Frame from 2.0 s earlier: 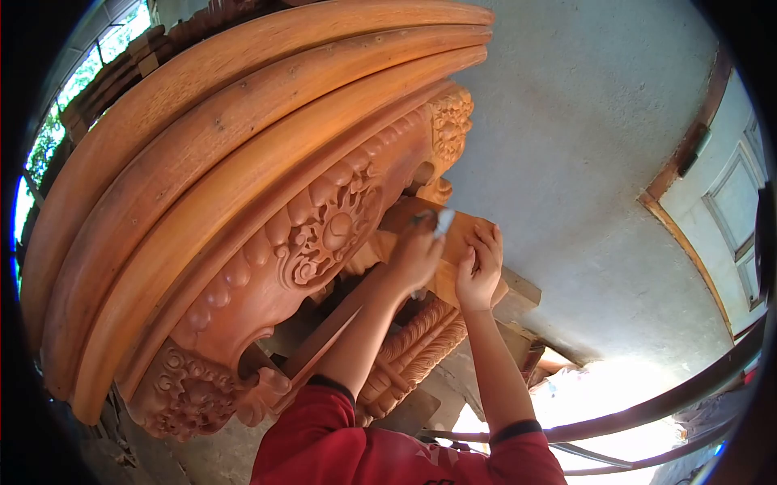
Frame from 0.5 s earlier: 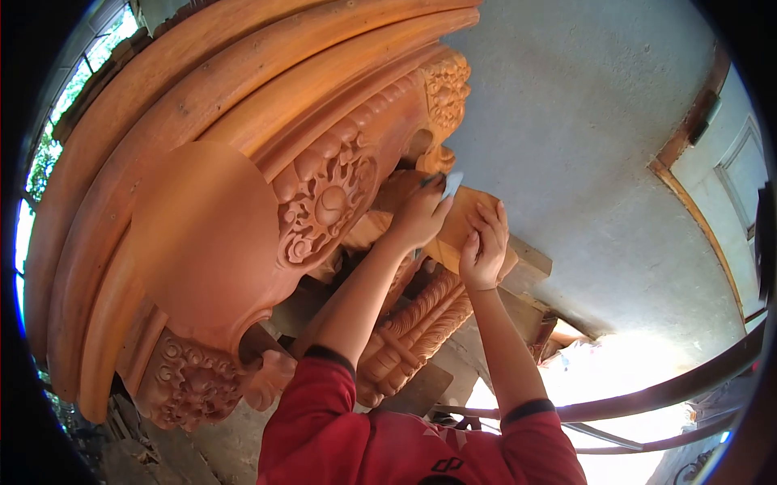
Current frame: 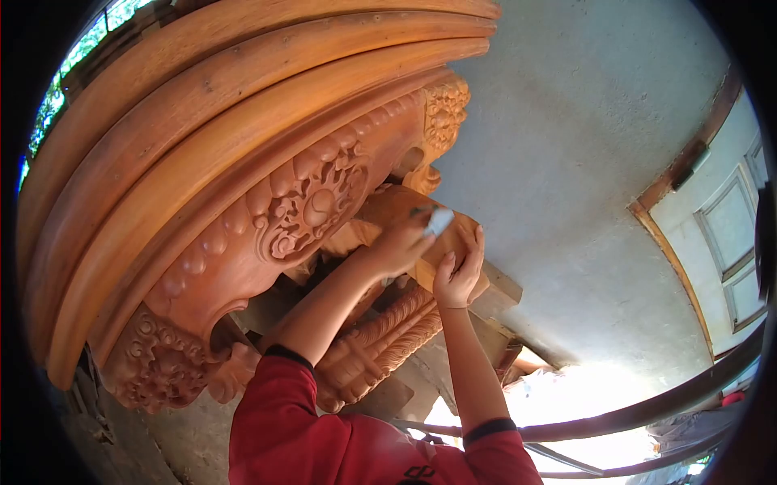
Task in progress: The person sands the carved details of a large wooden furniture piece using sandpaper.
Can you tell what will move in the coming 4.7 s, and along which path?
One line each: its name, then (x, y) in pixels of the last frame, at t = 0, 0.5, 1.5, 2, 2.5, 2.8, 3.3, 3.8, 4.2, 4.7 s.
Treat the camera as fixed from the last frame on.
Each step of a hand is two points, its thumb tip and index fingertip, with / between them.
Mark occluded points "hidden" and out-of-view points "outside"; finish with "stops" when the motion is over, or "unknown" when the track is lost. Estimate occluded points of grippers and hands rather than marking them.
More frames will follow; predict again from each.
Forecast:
folded blue-grey sandpaper: (438, 222) (401, 197) (377, 320) (299, 399) (298, 207) (235, 221) (186, 269) (239, 218) (265, 218) (313, 213)
left hand: (433, 232)/(436, 223) (404, 215)/(407, 207) (371, 341)/(373, 324) (279, 409)/(277, 392) (134, 391)/(101, 375) stops
right hand: (453, 251)/(461, 234) (452, 253)/(465, 233) (450, 251)/(463, 233) (296, 415)/(275, 378) (271, 245)/(279, 207) (226, 256)/(209, 219) (190, 292)/(183, 257) (234, 252)/(233, 214) (260, 259)/(252, 231) (308, 248)/(299, 222)

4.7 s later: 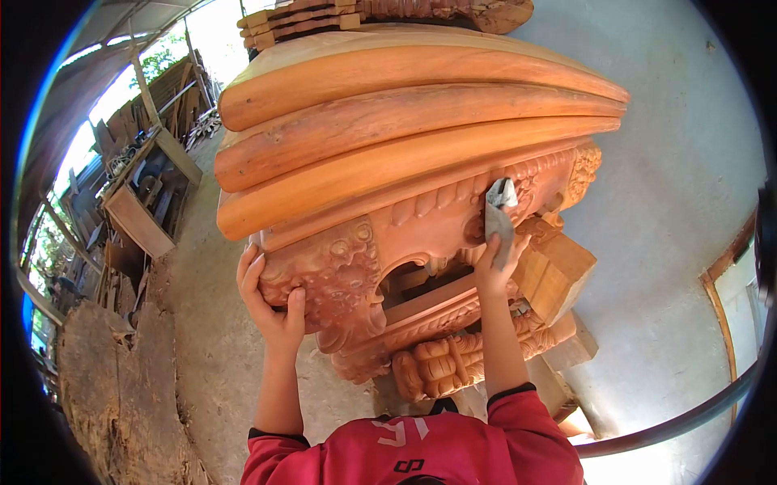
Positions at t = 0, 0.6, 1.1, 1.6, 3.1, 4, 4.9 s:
folded blue-grey sandpaper: (500, 211) (491, 223) (495, 219) (507, 210) (393, 296) (385, 280) (382, 280)
left hand: (296, 286)/(259, 257) (298, 285)/(259, 256) (298, 285)/(259, 258) (298, 284)/(259, 259) (337, 324)/(323, 317) (328, 325)/(328, 325) (327, 325)/(326, 323)
right hand: (487, 236)/(488, 214) (493, 251)/(506, 232) (471, 251)/(479, 228) (479, 238)/(485, 215) (387, 310)/(382, 299) (385, 284)/(381, 274) (385, 290)/(383, 278)

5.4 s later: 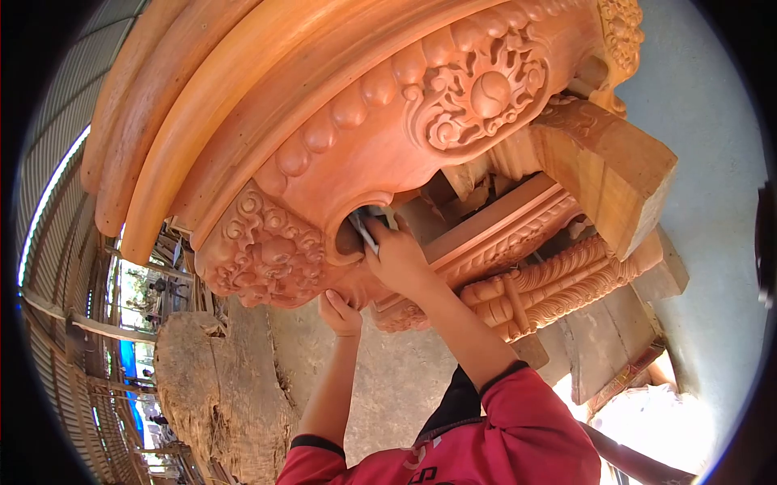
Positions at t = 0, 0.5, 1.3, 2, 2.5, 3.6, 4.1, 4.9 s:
folded blue-grey sandpaper: (370, 223) (369, 220) (386, 224) (386, 219) (368, 213) (374, 232) (384, 247) (456, 250)
right hand: (367, 246)/(362, 220) (367, 231)/(369, 217) (385, 236)/(387, 224) (378, 223)/(377, 216) (352, 219)/(350, 214) (357, 240)/(359, 232) (367, 252)/(360, 240) (450, 256)/(449, 242)

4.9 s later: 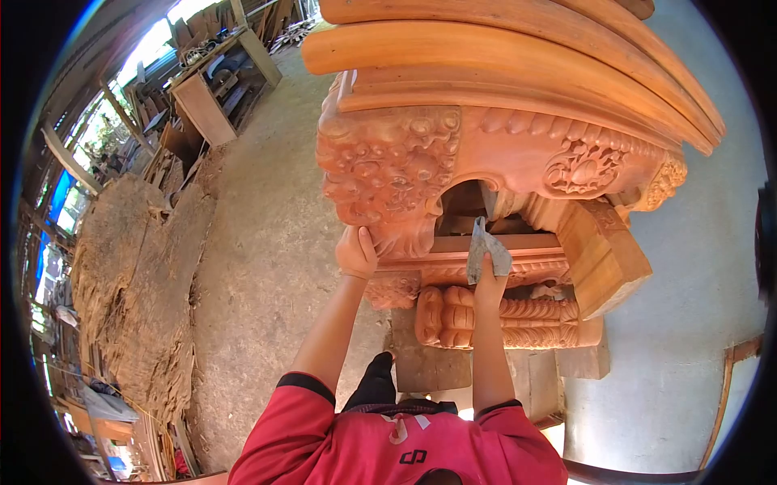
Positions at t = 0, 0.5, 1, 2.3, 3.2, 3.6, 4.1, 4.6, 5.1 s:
folded blue-grey sandpaper: (487, 251) (442, 258) (436, 275) (256, 271) (384, 169) (359, 136) (301, 47) (331, 50) (343, 25)
left hand: (364, 228)/(367, 222) (362, 227)/(364, 219) (361, 228)/(365, 221) (253, 282)/(264, 284) (291, 215)/(300, 213) (266, 164)/(271, 166) (292, 110)/(300, 110) (328, 40)/(332, 41) (363, 12)/outside
right hand: (483, 253)/(482, 243) (437, 242)/(438, 235) (436, 270)/(441, 262) (246, 260)/(255, 257) (363, 172)/(375, 159) (354, 135)/(367, 138) (313, 58)/(314, 48) (348, 58)/(347, 39) (357, 36)/(359, 19)

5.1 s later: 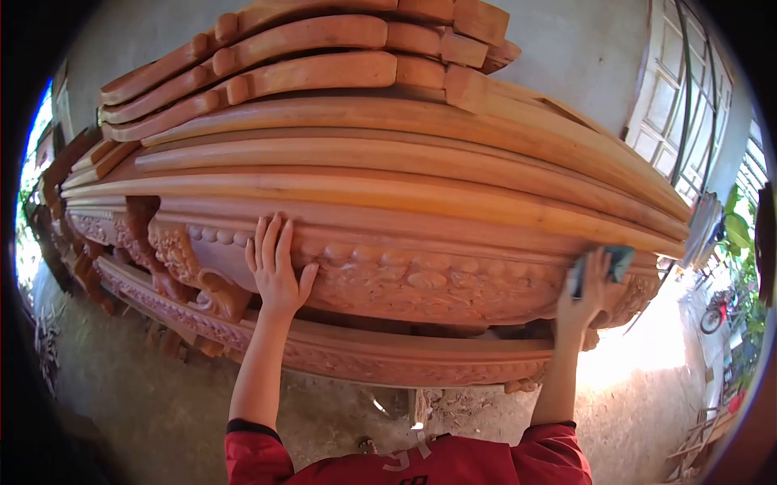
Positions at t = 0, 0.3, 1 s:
right hand: (570, 272)/(589, 250) (565, 279)/(581, 261) (583, 287)/(595, 267)

